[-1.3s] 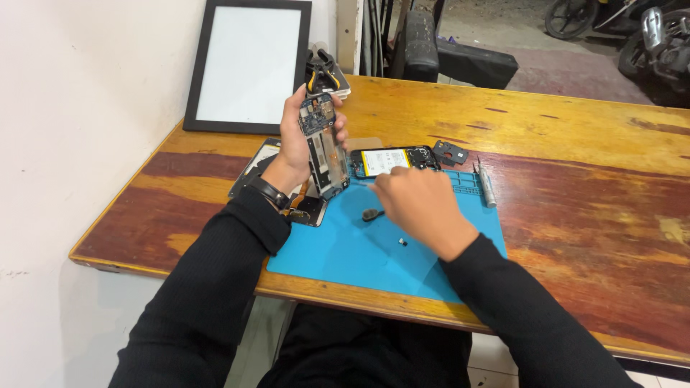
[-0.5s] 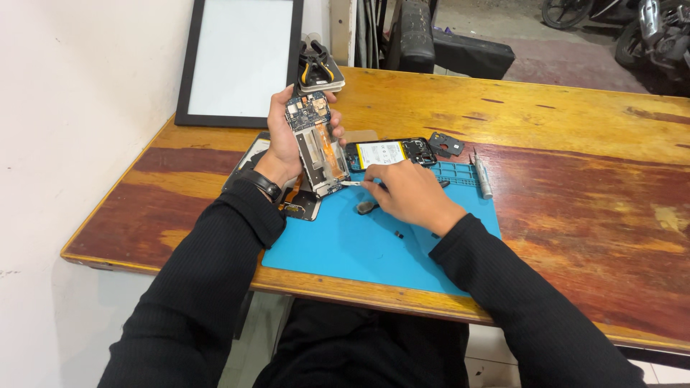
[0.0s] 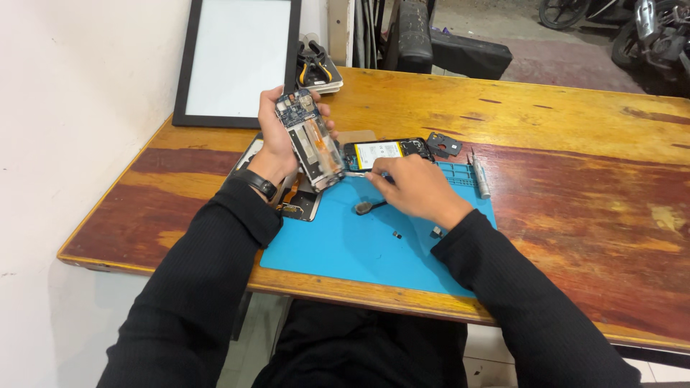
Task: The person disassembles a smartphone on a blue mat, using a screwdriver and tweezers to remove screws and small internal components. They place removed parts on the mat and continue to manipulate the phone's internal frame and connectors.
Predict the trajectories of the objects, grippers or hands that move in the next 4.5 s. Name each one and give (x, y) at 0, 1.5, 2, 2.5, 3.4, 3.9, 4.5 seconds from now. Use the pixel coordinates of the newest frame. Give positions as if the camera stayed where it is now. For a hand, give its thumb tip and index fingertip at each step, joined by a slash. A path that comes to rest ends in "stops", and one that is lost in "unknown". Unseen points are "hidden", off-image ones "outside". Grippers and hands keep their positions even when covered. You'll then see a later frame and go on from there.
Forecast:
open smartphone frame with orange flex cable: (310, 140) (350, 161) (319, 134) (310, 123) (306, 125) (310, 128) (320, 139)
thin metal tweezers: (361, 175) (364, 191) (370, 167) (370, 153) (360, 180) (355, 184) (346, 192)
left hand: (278, 71)/(325, 85) (353, 154)/(381, 154) (290, 84)/(328, 105) (264, 83)/(311, 99) (275, 76)/(320, 99) (284, 79)/(324, 104) (311, 87)/(335, 109)
right hand: (371, 178)/(376, 179) (376, 196)/(380, 190) (378, 167)/(392, 172) (379, 153)/(390, 165) (365, 183)/(373, 178) (362, 188)/(371, 182) (354, 195)/(367, 192)

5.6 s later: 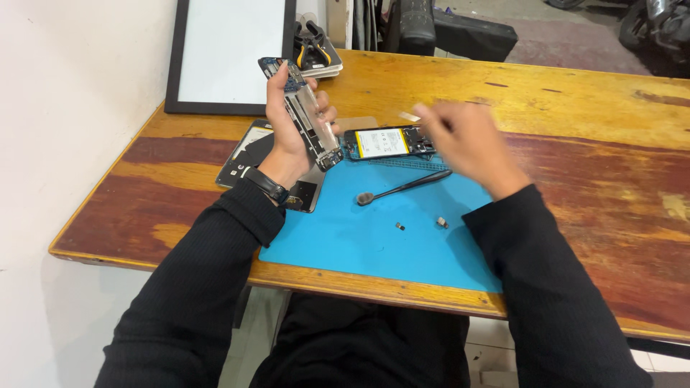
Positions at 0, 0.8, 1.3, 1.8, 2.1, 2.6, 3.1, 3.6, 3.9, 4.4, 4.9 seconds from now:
open smartphone frame with orange flex cable: (303, 114) (340, 136) (328, 164) (321, 180) stops
thin metal tweezers: (412, 117) (423, 124) (448, 106) (423, 107) (418, 106) (426, 168) (427, 153) (422, 118) (415, 121) (402, 123) (393, 123)
black cleaning brush: (404, 186) (404, 186) (404, 186) (404, 186) (404, 186) (402, 188) (439, 173) (402, 120) (398, 124) (386, 127) (380, 130)
small black and silver phone component: hidden hidden (437, 136) (408, 142) (396, 139) (372, 117) (361, 106) (370, 105) (362, 103) (347, 87) (361, 109)
left hand: (279, 62)/(311, 85) (346, 89)/(380, 106) (349, 110)/(342, 112) (346, 135)/(339, 135) (381, 139)/(371, 134) (369, 129)/(359, 132) (362, 119)/(360, 107) (368, 115)/(373, 95) (361, 99)/(372, 97) (349, 91)/(358, 78) (366, 106)/(364, 102)
right hand: (419, 111)/(427, 134) (426, 126)/(416, 113) (432, 114)/(433, 112) (414, 126)/(414, 126) (408, 124)/(406, 125) (417, 190)/(415, 178) (421, 168)/(431, 182) (417, 128)/(425, 145) (411, 132)/(422, 152) (400, 135)/(398, 152) (385, 134)/(384, 153)

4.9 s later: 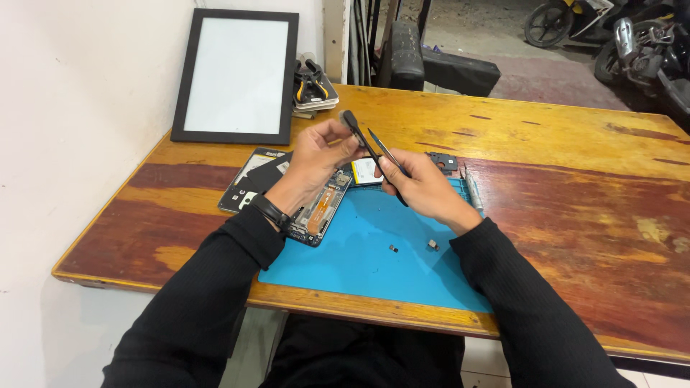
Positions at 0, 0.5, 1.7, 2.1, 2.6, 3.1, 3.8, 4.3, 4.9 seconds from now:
small black and silver phone component: (356, 138) (329, 109) (339, 133) (345, 131) (341, 129) (335, 125) (355, 141) (340, 127) (339, 123)
left hand: (360, 136)/(359, 132) (327, 109)/(335, 99) (337, 125)/(342, 125) (344, 127)/(349, 125) (341, 127)/(352, 115) (335, 122)/(342, 112) (353, 136)/(359, 128) (344, 129)/(346, 108) (333, 117)/(340, 122)
right hand: (379, 162)/(377, 179) (385, 161)/(388, 181) (392, 161)/(398, 176) stops

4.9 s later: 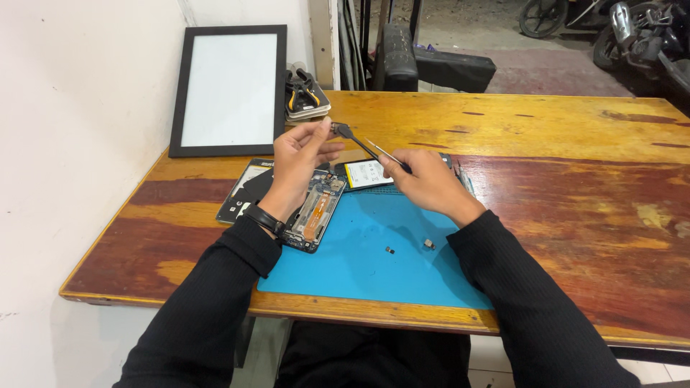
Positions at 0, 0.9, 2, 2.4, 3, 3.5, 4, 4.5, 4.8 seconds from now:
thin metal tweezers: (386, 154) (403, 148) (393, 147) (399, 143) (398, 153) (414, 134) (419, 136) (408, 139) (398, 148)
black cleaning brush: (372, 154) (381, 149) (379, 148) (380, 145) (380, 150) (398, 128) (401, 133) (393, 138) (384, 154)
small black and silver phone component: (333, 128) (336, 130) (351, 131) (347, 132) (351, 138) (354, 139) (349, 136) (350, 143) (344, 140)
left hand: (327, 124)/(334, 128) (328, 123)/(336, 131) (344, 135)/(349, 121) (345, 139)/(345, 123) (347, 139)/(352, 126) (352, 143)/(356, 133) (349, 138)/(351, 130) (351, 148)/(344, 149) (343, 148)/(335, 145)
right hand: (382, 159)/(390, 179) (391, 155)/(407, 166) (386, 153)/(397, 172) (390, 150)/(404, 162) (387, 154)/(404, 172) (403, 133)/(416, 156) (408, 134)/(423, 153) (400, 142)/(414, 163) (391, 158)/(407, 180)

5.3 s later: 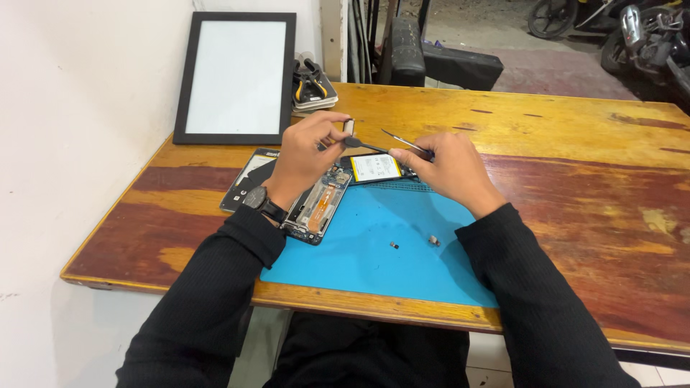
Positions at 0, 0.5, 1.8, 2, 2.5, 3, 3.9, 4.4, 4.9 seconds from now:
thin metal tweezers: (404, 141) (409, 141) (407, 137) (401, 150) (374, 149) (376, 149) (388, 145) (402, 139) (400, 142)
black cleaning brush: (386, 151) (387, 150) (410, 135) (400, 142) (378, 153) (377, 152) (385, 146) (396, 138) (394, 140)
small black and silver phone component: (348, 129) (350, 131) (376, 146) (364, 138) (340, 123) (343, 124) (353, 132) stops
left hand: (347, 140)/(340, 139) (347, 139)/(341, 141) (374, 153)/(378, 143) (360, 135)/(363, 132) (334, 114)/(340, 116) (338, 118)/(345, 123) (350, 129)/(351, 129) stops
right hand: (394, 155)/(418, 165) (396, 154)/(423, 168) (381, 160)/(383, 167) (378, 159)/(383, 165) (382, 159)/(387, 178) (380, 158)/(388, 170) (386, 151)/(394, 158) (398, 144)/(405, 151) (396, 146)/(403, 151)

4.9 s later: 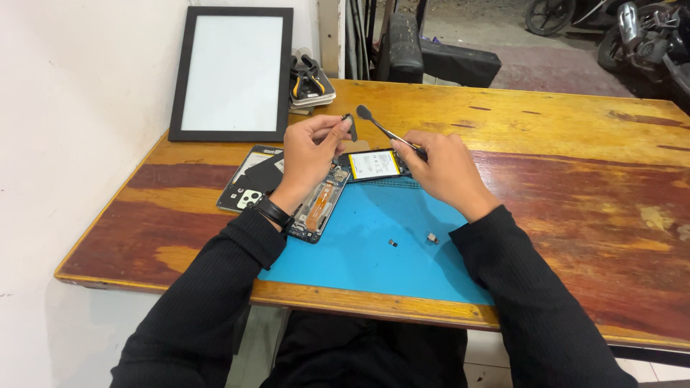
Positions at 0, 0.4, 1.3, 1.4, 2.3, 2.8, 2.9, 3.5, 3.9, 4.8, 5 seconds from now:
thin metal tweezers: (399, 139) (392, 143) (399, 138) (389, 144) (397, 148) (422, 193) (427, 197) (421, 178) (404, 178) (434, 178) hidden
black cleaning brush: (392, 137) (385, 141) (393, 136) (383, 144) (387, 145) (424, 201) (432, 206) (422, 190) (407, 185) (423, 179) (423, 179)
small black and silver phone component: (350, 127) (353, 132) (352, 125) (348, 118) (338, 113) (364, 134) (372, 145) (368, 150) (354, 146) (380, 219) (380, 219)
left hand: (347, 123)/(348, 122) (353, 135)/(354, 124) (345, 124)/(351, 121) (340, 119)/(351, 119) (330, 111)/(340, 114) (362, 129)/(371, 132) (372, 141)/(377, 142) (368, 153)/(365, 154) (353, 142)/(349, 145) (363, 163)/(345, 163) (340, 183)/(304, 181)
right hand: (395, 144)/(401, 148) (391, 150)/(396, 156) (393, 141)/(405, 152) (388, 152)/(397, 160) (389, 152)/(401, 156) (420, 205)/(433, 208) (431, 210)/(445, 219) (423, 192)/(441, 201) (406, 187)/(424, 195) (443, 203)/(445, 174) (431, 212)/(442, 192)

